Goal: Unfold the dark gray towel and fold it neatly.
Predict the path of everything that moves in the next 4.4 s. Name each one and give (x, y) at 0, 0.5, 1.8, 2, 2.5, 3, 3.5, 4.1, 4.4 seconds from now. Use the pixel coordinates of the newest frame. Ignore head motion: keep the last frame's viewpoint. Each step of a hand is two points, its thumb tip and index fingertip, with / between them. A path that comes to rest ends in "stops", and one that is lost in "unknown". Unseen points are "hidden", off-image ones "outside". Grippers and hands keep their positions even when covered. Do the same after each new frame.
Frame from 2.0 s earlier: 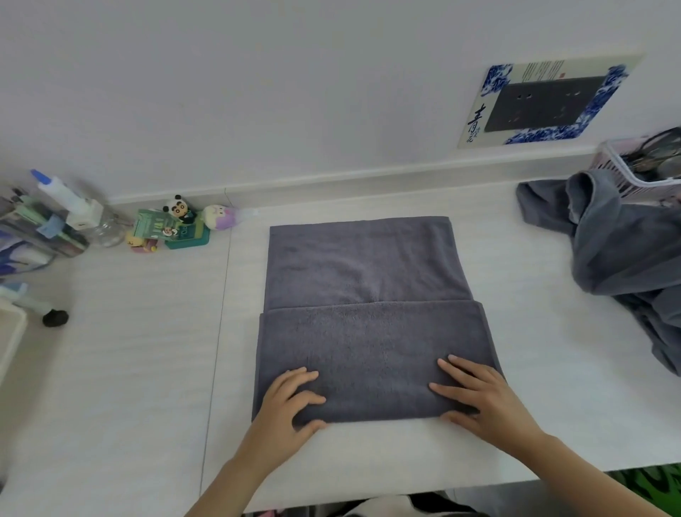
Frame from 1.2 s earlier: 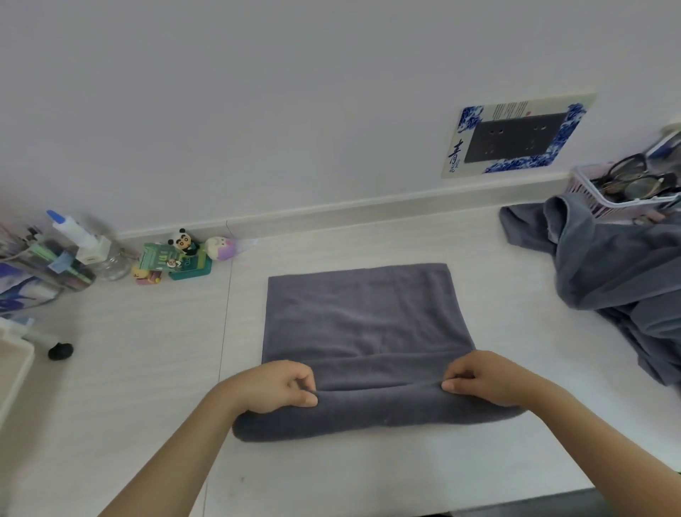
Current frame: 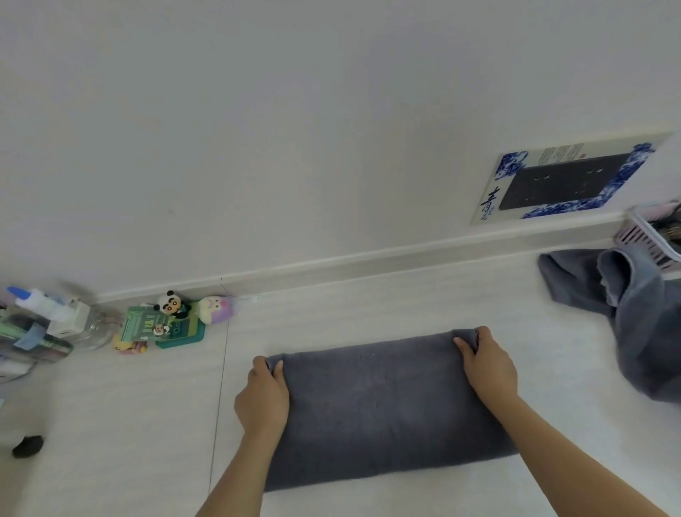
dark gray towel: (381, 407) (381, 410) (375, 364) (374, 349) (374, 434) (380, 454) (391, 448) (436, 440) (454, 414)
left hand: (275, 361)/(270, 366) (345, 402)/(336, 368) (307, 340)/(304, 337) (302, 368)/(300, 357) (325, 464)/(315, 475) (290, 454)/(277, 439) (296, 428)/(292, 425) (412, 388)/(363, 351) (512, 380)/(441, 330)
right hand: (460, 337)/(469, 345) (419, 380)/(420, 352) (430, 320)/(429, 311) (441, 342)/(438, 331) (435, 434)/(452, 443) (393, 436)/(389, 429) (372, 405)/(366, 382) (499, 377)/(471, 374) (551, 371)/(499, 374)

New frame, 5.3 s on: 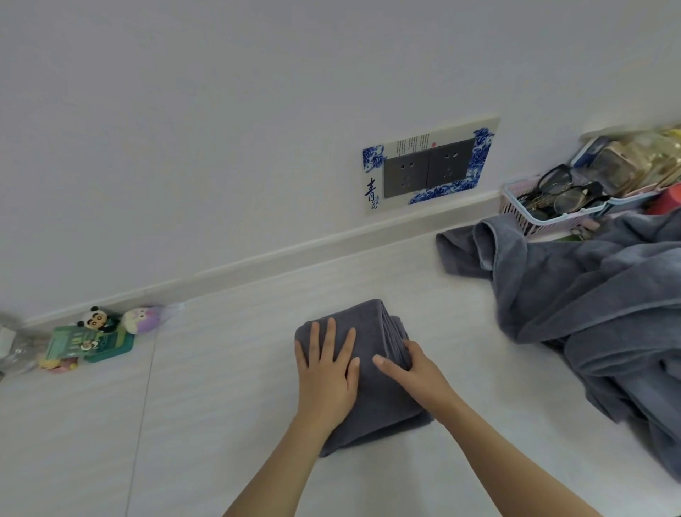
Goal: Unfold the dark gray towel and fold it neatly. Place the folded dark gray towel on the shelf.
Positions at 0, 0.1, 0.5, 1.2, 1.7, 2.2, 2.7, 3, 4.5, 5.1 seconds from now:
dark gray towel: (369, 375) (369, 377) (371, 377) (363, 377) (334, 397) (85, 433) hidden hidden hidden hidden
left hand: (355, 352)/(348, 331) (355, 362)/(350, 336) (361, 370)/(356, 338) (346, 360)/(340, 332) (303, 399)/(298, 402) (36, 439)/(49, 422) unknown
right hand: (373, 355)/(391, 338) (375, 371)/(397, 338) (390, 363)/(383, 324) (378, 358)/(385, 326) (349, 382)/(376, 371) (111, 410)/(157, 354) outside unknown

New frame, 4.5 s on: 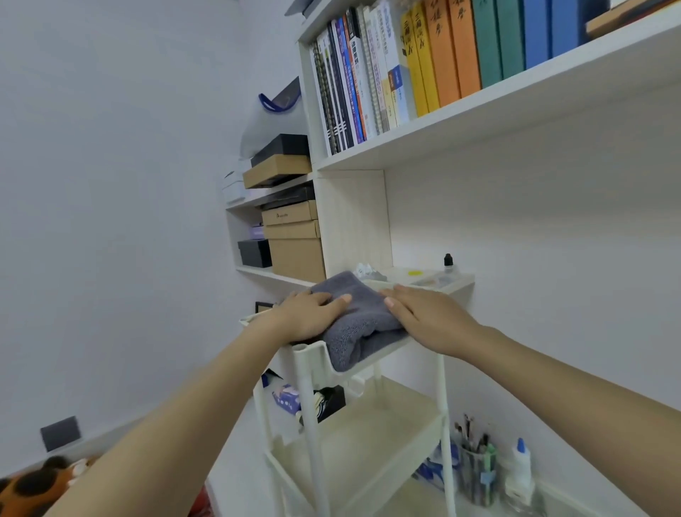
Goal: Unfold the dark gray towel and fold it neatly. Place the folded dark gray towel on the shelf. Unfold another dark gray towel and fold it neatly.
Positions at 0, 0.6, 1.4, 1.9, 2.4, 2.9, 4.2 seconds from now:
dark gray towel: (360, 318) (349, 330) hidden hidden hidden hidden hidden
left hand: (356, 296)/(336, 300) (674, 428)/(634, 366) unknown
right hand: (386, 297)/(377, 292) outside unknown

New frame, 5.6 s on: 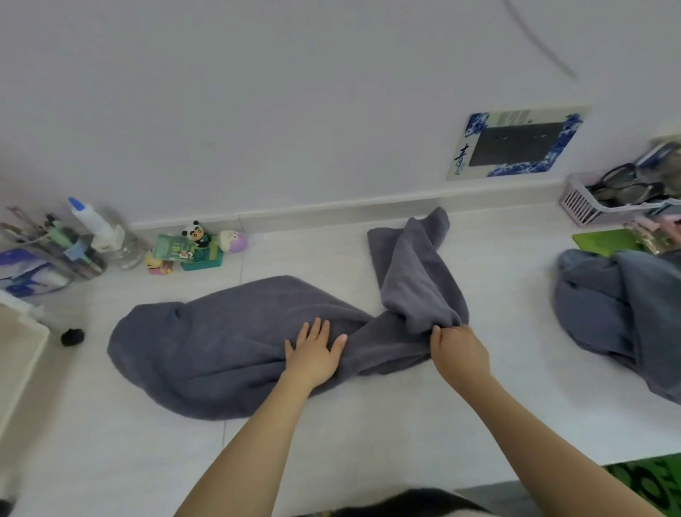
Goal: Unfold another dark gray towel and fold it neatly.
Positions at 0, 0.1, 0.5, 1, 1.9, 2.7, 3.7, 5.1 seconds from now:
dark gray towel: (303, 336) (307, 337) (319, 340) (320, 339) (331, 344) (355, 345) (349, 317) (389, 324)
left hand: (343, 333)/(326, 318) (343, 329)/(322, 317) (393, 337)/(389, 315) (372, 318)/(363, 305) (399, 321)/(387, 296) (389, 292)/(385, 290) (367, 275)/(357, 264) (247, 315)/(244, 312)
right hand: (441, 322)/(440, 341) (456, 335)/(452, 348) (455, 355)/(460, 357) (450, 324)/(461, 337) (506, 340)/(521, 322) (443, 299)/(436, 296) (409, 292)/(400, 274) (330, 328)/(321, 336)

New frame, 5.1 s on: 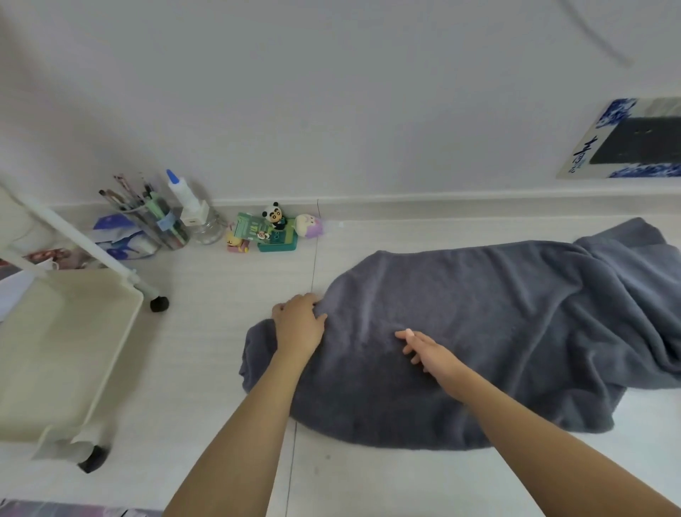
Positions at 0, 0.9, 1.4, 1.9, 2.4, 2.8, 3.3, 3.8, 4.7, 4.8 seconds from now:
dark gray towel: (479, 336) (454, 336) (441, 337) (431, 340) (446, 342) (465, 337) (417, 340) (373, 338) (396, 342) (402, 344)
left hand: (323, 306)/(318, 302) (286, 269)/(282, 264) (305, 340)/(291, 322) (262, 366)/(235, 347) (296, 322)/(281, 308) (308, 323)/(297, 319) (201, 370)/(213, 371) (235, 406)/(219, 387) (319, 423)/(319, 405) (343, 445)/(337, 429)
right hand: (408, 330)/(395, 337) (411, 324)/(397, 330) (403, 329)/(395, 334) (377, 362)/(388, 334) (398, 337)/(393, 342) (396, 339)/(391, 342) (370, 350)/(378, 344) (312, 400)/(320, 354) (420, 438)/(424, 424) (435, 439)/(441, 429)

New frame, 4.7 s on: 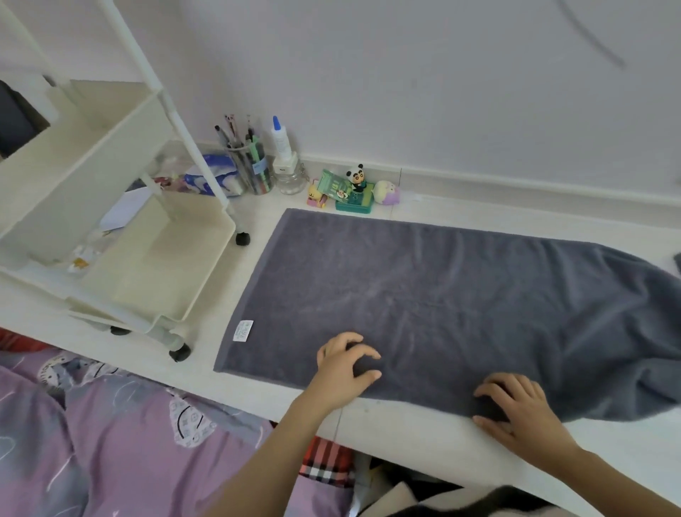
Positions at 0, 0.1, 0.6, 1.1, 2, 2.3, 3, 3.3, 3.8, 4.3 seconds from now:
dark gray towel: (468, 314) (473, 317) (493, 315) (497, 320) (495, 338) (491, 327) (542, 338) (553, 339) (532, 328) (492, 326)
left hand: (379, 369)/(379, 355) (399, 394)/(394, 380) (404, 365)/(396, 362) (408, 374)/(402, 370) (468, 365)/(458, 335) (579, 389)/(567, 362) (674, 373)/(646, 386) (667, 362)/(644, 381) (597, 290)/(605, 291) (663, 350)/(651, 344)
right hand: (476, 406)/(479, 397) (493, 410)/(496, 405) (499, 379)/(511, 377) (504, 392)/(505, 385) (562, 402)/(555, 385) (677, 390)/outside outside outside outside/(676, 316) outside

